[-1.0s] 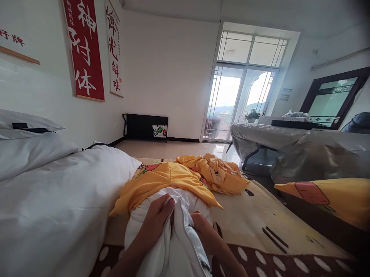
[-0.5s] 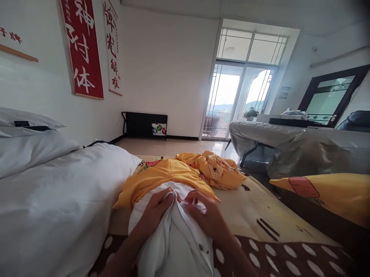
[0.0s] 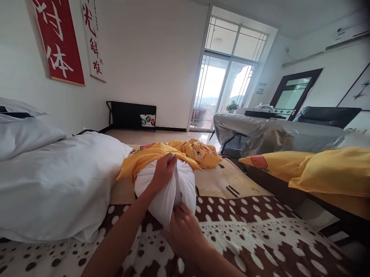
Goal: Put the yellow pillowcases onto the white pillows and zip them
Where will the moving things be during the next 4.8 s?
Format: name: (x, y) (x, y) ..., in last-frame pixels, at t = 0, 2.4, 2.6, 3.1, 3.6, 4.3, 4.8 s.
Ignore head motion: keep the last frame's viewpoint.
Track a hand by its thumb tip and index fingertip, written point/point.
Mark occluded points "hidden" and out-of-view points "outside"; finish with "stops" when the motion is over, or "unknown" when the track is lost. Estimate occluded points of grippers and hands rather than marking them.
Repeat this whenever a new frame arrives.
white pillow: (168, 189) (169, 192) (175, 194) (180, 187) (176, 191) (170, 192) (173, 192)
yellow pillowcase with carrot print: (151, 156) (151, 156) (151, 156) (151, 156) (150, 166) (153, 157) (158, 156)
left hand: (175, 155)/(170, 164) (196, 204)/(186, 212) (186, 166)/(179, 177) (191, 155)/(193, 158) (173, 176)/(175, 179) (157, 166)/(159, 167) (166, 166)/(168, 164)
right hand: (162, 229)/(168, 224) (173, 188)/(172, 191) (194, 174)/(189, 171) (201, 178)/(197, 178) (186, 164)/(182, 164) (173, 172)/(169, 173) unknown

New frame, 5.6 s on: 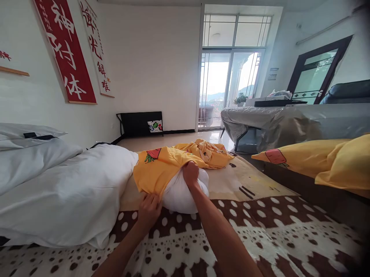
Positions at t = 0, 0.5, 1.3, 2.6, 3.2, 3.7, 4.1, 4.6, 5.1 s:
white pillow: (180, 192) (176, 187) (167, 176) (164, 156) (183, 158) (169, 137) (174, 199) (179, 187) (183, 173)
yellow pillowcase with carrot print: (159, 169) (157, 172) (147, 155) (161, 113) (130, 136) (171, 106) (181, 166) (177, 158) (187, 214)
left hand: (157, 198)/(158, 202) (161, 193)/(160, 191) (152, 165)/(151, 171) (146, 121)/(146, 121) (162, 116)/(161, 125) (113, 157)/(106, 176) (138, 217)/(138, 224) (142, 181)/(146, 177) (135, 157)/(136, 157)

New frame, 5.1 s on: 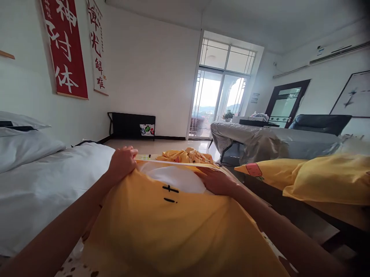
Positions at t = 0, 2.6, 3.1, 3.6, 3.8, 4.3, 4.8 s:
white pillow: (175, 179) (161, 248) outside (166, 227) (160, 198) (167, 184) (173, 144)
yellow pillowcase with carrot print: (176, 219) (168, 201) (182, 221) (183, 167) (181, 220) (174, 213) (172, 179)
left hand: (130, 159)/(131, 160) (106, 166)/(97, 168) (139, 195)/(137, 196) (143, 140)/(130, 147) (154, 168)/(155, 165) (139, 199)/(129, 210) unknown
right hand: (204, 180)/(193, 172) (237, 152)/(242, 159) (247, 184)/(254, 183) (235, 136)/(245, 137) (196, 181)/(190, 171) (193, 190)/(199, 192) (207, 148)/(216, 155)

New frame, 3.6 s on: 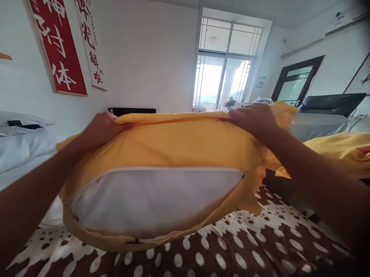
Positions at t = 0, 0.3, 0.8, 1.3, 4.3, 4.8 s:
white pillow: (159, 199) (156, 179) (164, 168) (167, 131) (170, 187) hidden
yellow pillowcase with carrot print: (173, 150) (175, 196) (171, 192) (167, 163) (173, 165) (177, 183)
left hand: (135, 127)/(124, 134) (150, 153)/(151, 151) (139, 181)/(131, 191) unknown
right hand: (221, 118)/(233, 119) (188, 162)/(184, 155) (188, 172)/(194, 174) (199, 132)/(209, 139) (222, 186)/(215, 184) (245, 161)/(237, 153)

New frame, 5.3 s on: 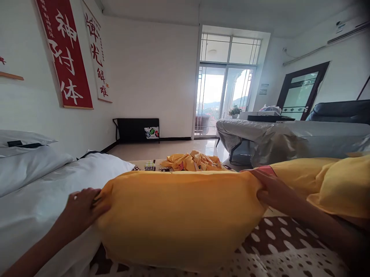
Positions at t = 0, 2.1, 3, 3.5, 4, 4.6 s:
white pillow: hidden (146, 209) (189, 232) (191, 231) (172, 250) (172, 266)
yellow pillowcase with carrot print: (179, 215) (183, 172) (198, 189) (194, 192) (204, 198) (206, 208)
left hand: (102, 202)/(100, 201) (98, 146)/(97, 142) unknown
right hand: (259, 188)/(242, 177) (259, 132)/(258, 136) (262, 143)/(262, 146) (208, 151)/(203, 145) (133, 163)/(142, 167) (137, 164)/(135, 166)

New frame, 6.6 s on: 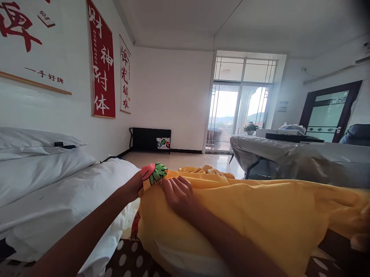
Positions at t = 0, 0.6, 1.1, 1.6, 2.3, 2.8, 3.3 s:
white pillow: (188, 262) (187, 260) (197, 259) (201, 261) outside outside outside
yellow pillowcase with carrot print: (231, 215) (230, 214) (234, 217) (232, 217) (242, 226) (246, 232) (245, 230)
left hand: (159, 173)/(155, 178) (155, 172)/(156, 174) (167, 165)/(164, 163) (159, 178)/(155, 184) (162, 187)/(158, 189) (161, 203)/(158, 196) (159, 195)/(159, 187)
right hand: (165, 183)/(166, 191) (163, 200)/(170, 206) (169, 167)/(172, 173) (169, 172)/(174, 173) (164, 175)/(161, 178) (164, 161)/(168, 173) (166, 174)/(164, 177)

